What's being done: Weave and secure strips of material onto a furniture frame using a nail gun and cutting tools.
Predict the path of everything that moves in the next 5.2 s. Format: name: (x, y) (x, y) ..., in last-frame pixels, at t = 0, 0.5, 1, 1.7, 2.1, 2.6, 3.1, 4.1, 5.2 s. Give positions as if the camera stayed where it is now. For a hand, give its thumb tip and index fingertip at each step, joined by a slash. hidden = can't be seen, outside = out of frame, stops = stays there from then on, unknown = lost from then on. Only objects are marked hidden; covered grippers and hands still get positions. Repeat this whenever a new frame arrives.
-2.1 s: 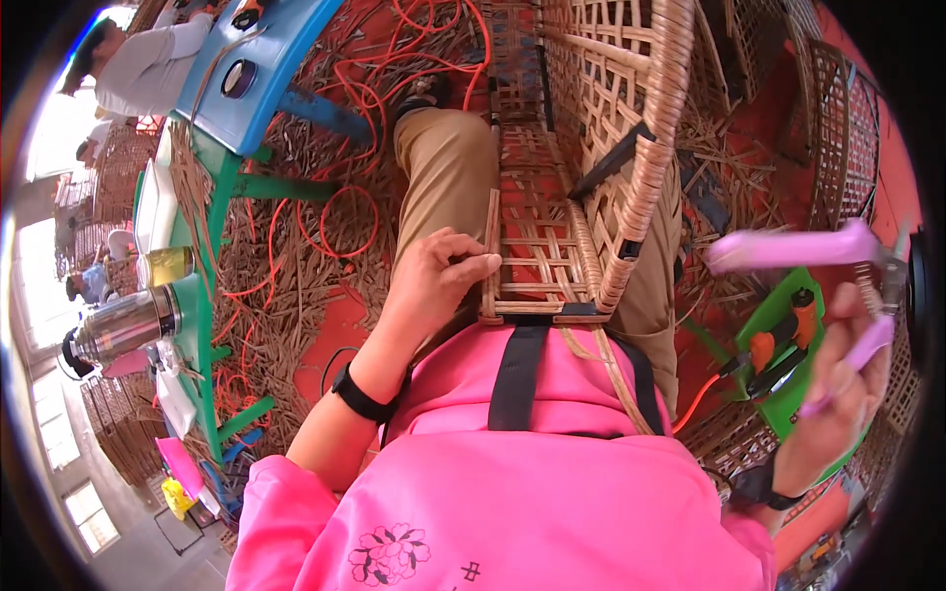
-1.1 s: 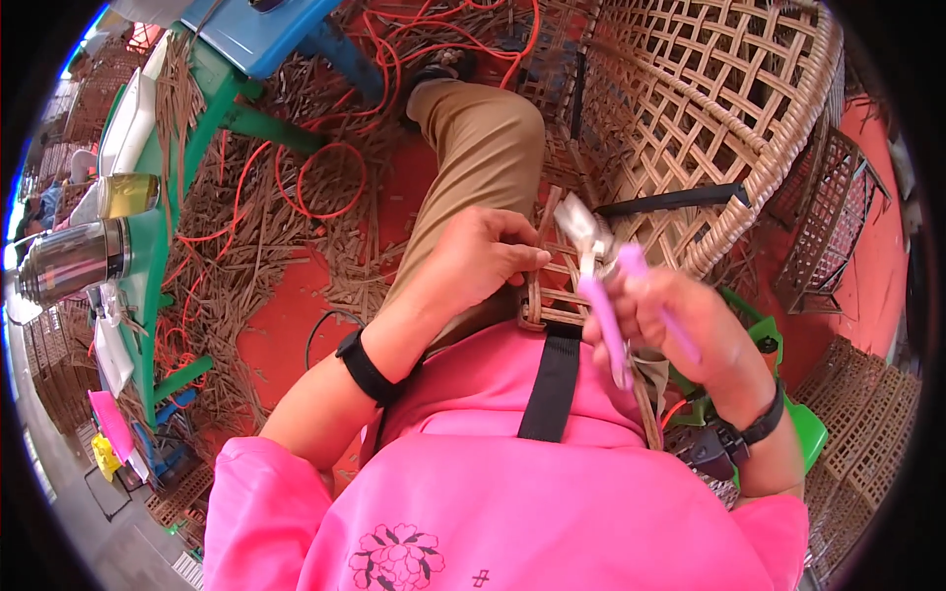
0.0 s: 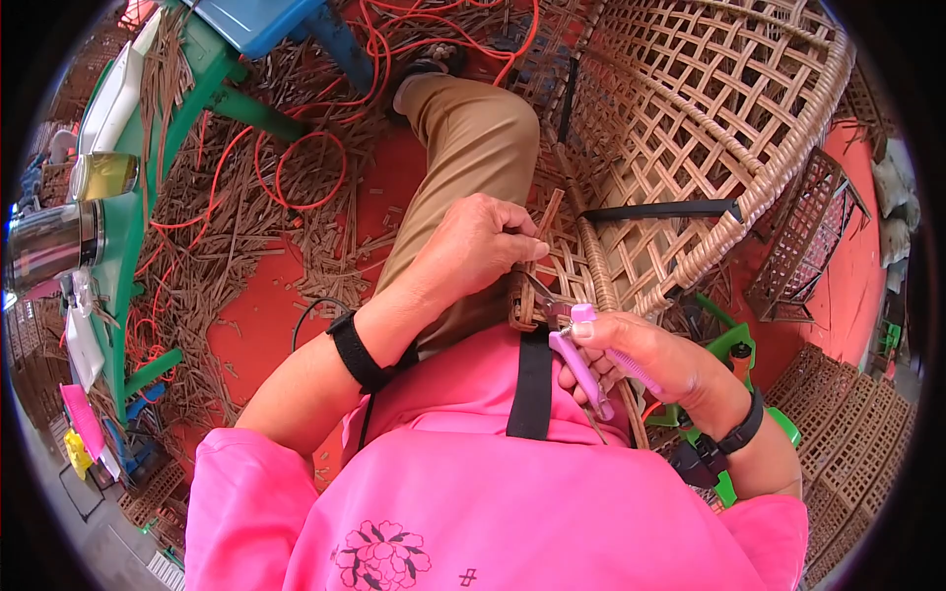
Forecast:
pink-handled shears: (572, 328) (573, 336) (573, 332) (804, 284) (807, 252) (742, 406) (711, 412) (705, 419) (724, 406)
woven wicker furniture frame: (658, 174) (652, 177) (651, 172) (676, 173) (694, 181) (704, 203) (710, 209) (708, 208) (705, 201)
short wicker strip end: (548, 217) (560, 220) (574, 212) hidden hidden hidden hidden hidden hidden
left hand: (542, 248)/(529, 249) (549, 248)/(535, 244) (564, 247)/(554, 247) (476, 192)/(470, 173) (499, 316)/(496, 306) (485, 306)/(479, 305) (480, 294)/(474, 301) (479, 297)/(473, 302) (468, 292)/(465, 298)
right hand: (576, 324)/(570, 366) (553, 364)/(564, 370) (549, 363)/(568, 374) (815, 348)/(753, 244) (829, 238)/(806, 236) (764, 390)/(748, 391) (708, 410)/(711, 431) (714, 414)/(704, 415) (737, 414)/(747, 402)

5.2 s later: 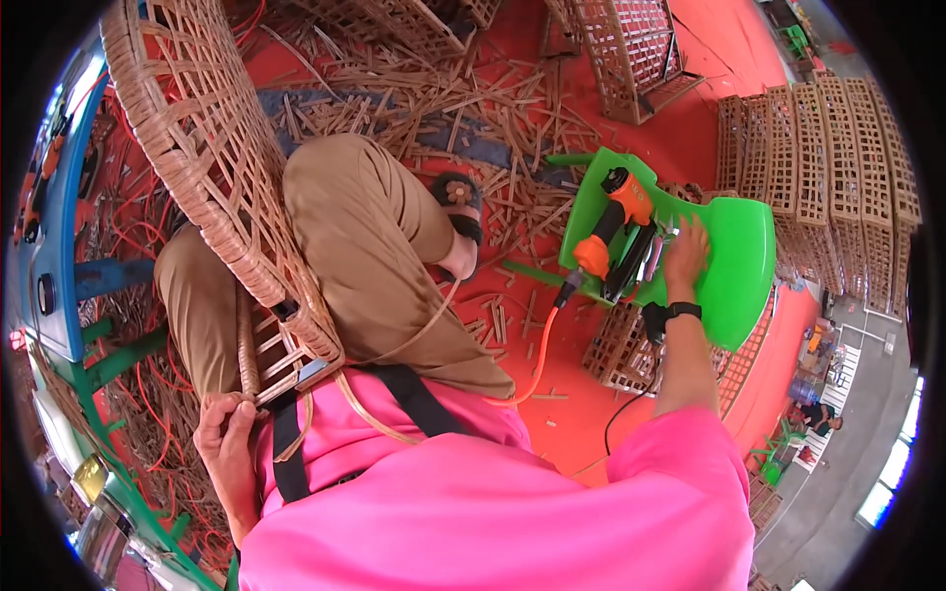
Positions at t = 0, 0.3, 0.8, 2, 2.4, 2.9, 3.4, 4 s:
curved metal weaving tool: hidden hidden (640, 289) (581, 352) (456, 265) (282, 396) (276, 398) (269, 396)
woven wicker furniture frame: (229, 214) (235, 207) (222, 226) (222, 268) (202, 247) (205, 232) (201, 238) (199, 240)
left hand: (244, 405)/(246, 410) (245, 402)/(248, 406) (249, 407)/(248, 406) (252, 410)/(253, 408) (276, 419)/(266, 402) (282, 425)/(267, 407) (281, 425)/(266, 406) (274, 395)/(268, 385)
right hand: (683, 235)/(683, 216) (645, 267)/(651, 263) (660, 259)/(661, 268) (582, 372)/(578, 377) (443, 359)/(424, 317) (324, 414)/(305, 388) (321, 424)/(311, 407) (307, 413)/(305, 407)

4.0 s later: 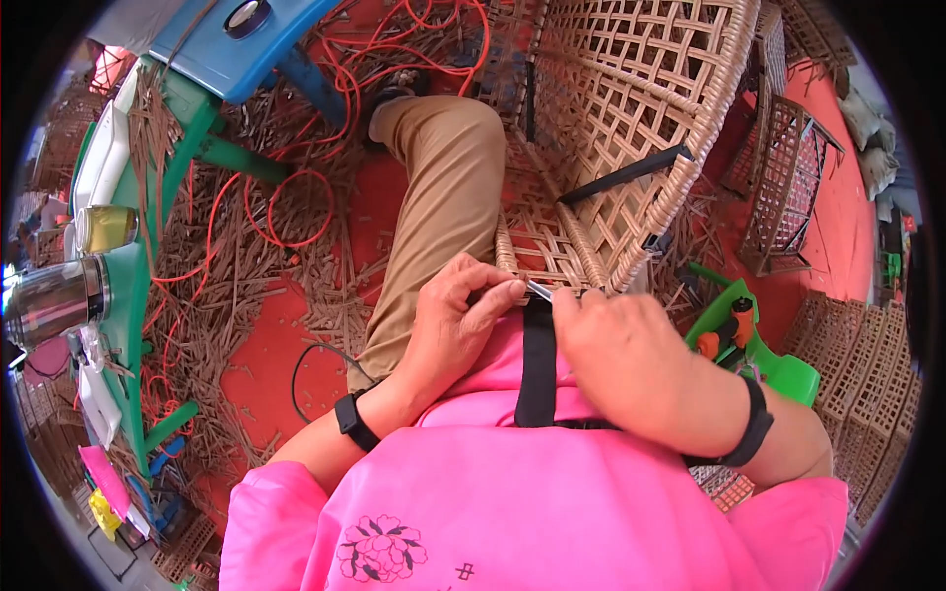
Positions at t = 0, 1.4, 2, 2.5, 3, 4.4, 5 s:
curved metal weaving tool: (542, 293) (551, 285) (552, 284) (591, 298) (593, 261) (552, 223) (523, 228)
left hand: (515, 296)/(513, 284) (504, 297)/(501, 286) (503, 297)/(497, 285) (511, 287)/(488, 266) (488, 252)/(496, 272) (511, 290)/(510, 251) (516, 293)/(497, 259)
right hand: (583, 327)/(588, 321) (599, 296)/(587, 292) (597, 296)/(590, 295) (634, 336)/(617, 317) (638, 313)/(622, 284) (565, 285)/(568, 236) (526, 284)/(529, 243)

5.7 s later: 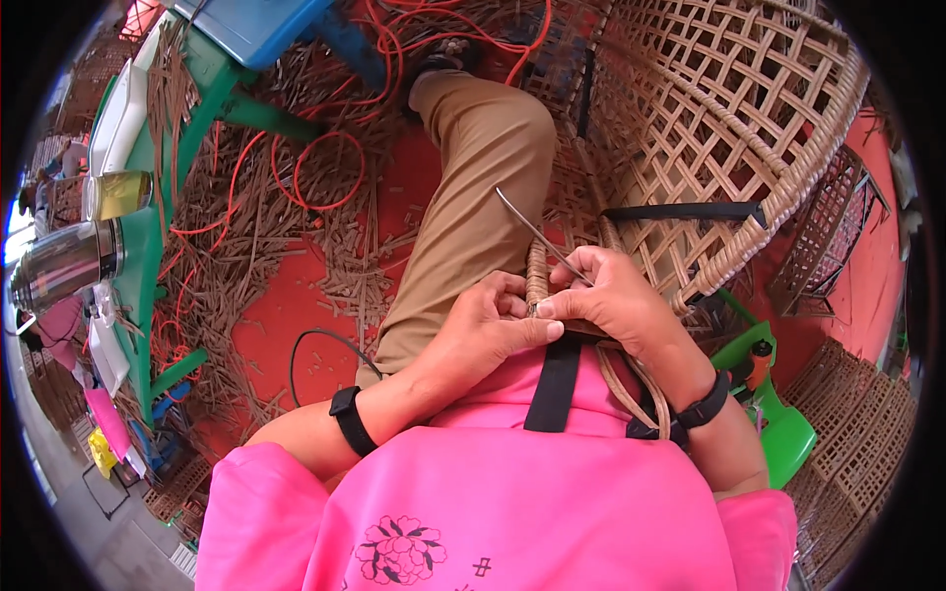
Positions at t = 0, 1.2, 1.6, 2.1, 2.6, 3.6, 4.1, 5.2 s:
orange and black nail gun: (751, 366) (751, 366) (751, 366) (745, 371) (811, 432) (586, 258) (526, 241) (467, 286)
woven wicker furniture frame: (677, 170) (634, 145) (625, 191) (662, 181) (673, 177) (692, 115) (688, 107) (710, 88)
left hand: (557, 329)/(537, 293) (507, 275)/(501, 277) (501, 280)/(501, 282) (531, 320)/(519, 344) (541, 304)/(530, 332) (562, 330)/(532, 359) (562, 334)/(538, 357) (563, 328)/(537, 351)
right hand: (541, 310)/(552, 280) (705, 440)/(704, 443) (729, 395)/(738, 398) (729, 356)/(745, 373) (791, 425)/(810, 414) (715, 377)/(687, 330) (689, 335)/(676, 315) (611, 325)/(647, 316)

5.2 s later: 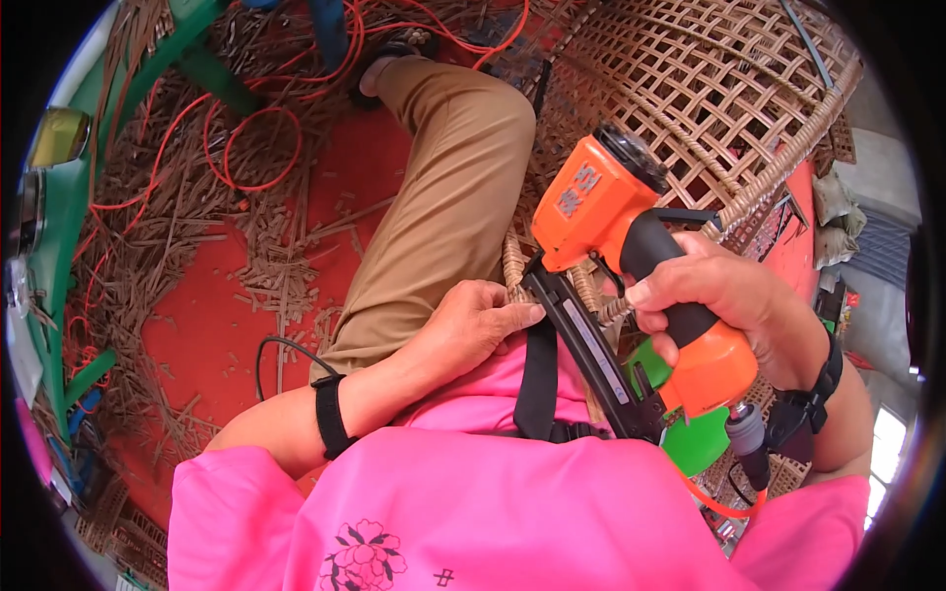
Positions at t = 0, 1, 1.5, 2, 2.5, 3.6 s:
orange and black nail gun: (613, 236) (723, 370) (672, 375) (666, 355) (711, 388) hidden
woven wicker furniture frame: (687, 118) (610, 199) (619, 196) (623, 186) (647, 168) (761, 161)
flat tan wicker strip: (614, 363) (614, 363) (614, 363) (614, 363) (614, 363) (852, 380)
left hand: (534, 312)/(505, 336) (491, 262)/(481, 276) (478, 234)/(483, 283) (505, 274)/(481, 312) (508, 301)/(537, 281) (689, 205)/(677, 227)
right hand: (633, 294)/(649, 289) (702, 410)/(704, 376) (664, 367)/(672, 353) (665, 346)/(674, 347) (621, 286)/(627, 264) (782, 279)/(741, 254)

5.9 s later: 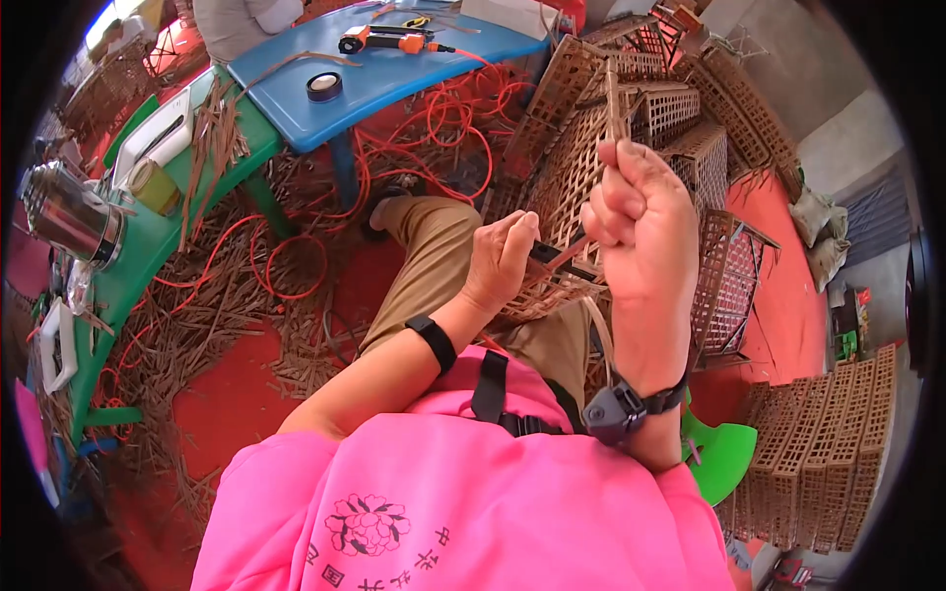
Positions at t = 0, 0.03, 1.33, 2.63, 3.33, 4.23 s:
woven wicker furniture frame: (573, 185) (573, 185) (593, 141) (585, 203) stops
flat tan wicker strip: (579, 244) (579, 242) (565, 155) (553, 297) (541, 332) (546, 297)
left hand: (529, 218)/(529, 242) (529, 217)/(529, 243) (551, 272)/(565, 234) (563, 265)/(559, 259) (561, 254)/(556, 257) (561, 255)/(557, 258)
right hand: (628, 146)/(600, 151) (625, 139)/(599, 144) (569, 144)/(561, 145) (548, 296)/(540, 293) (558, 342)/(558, 350) (547, 315)/(547, 306)

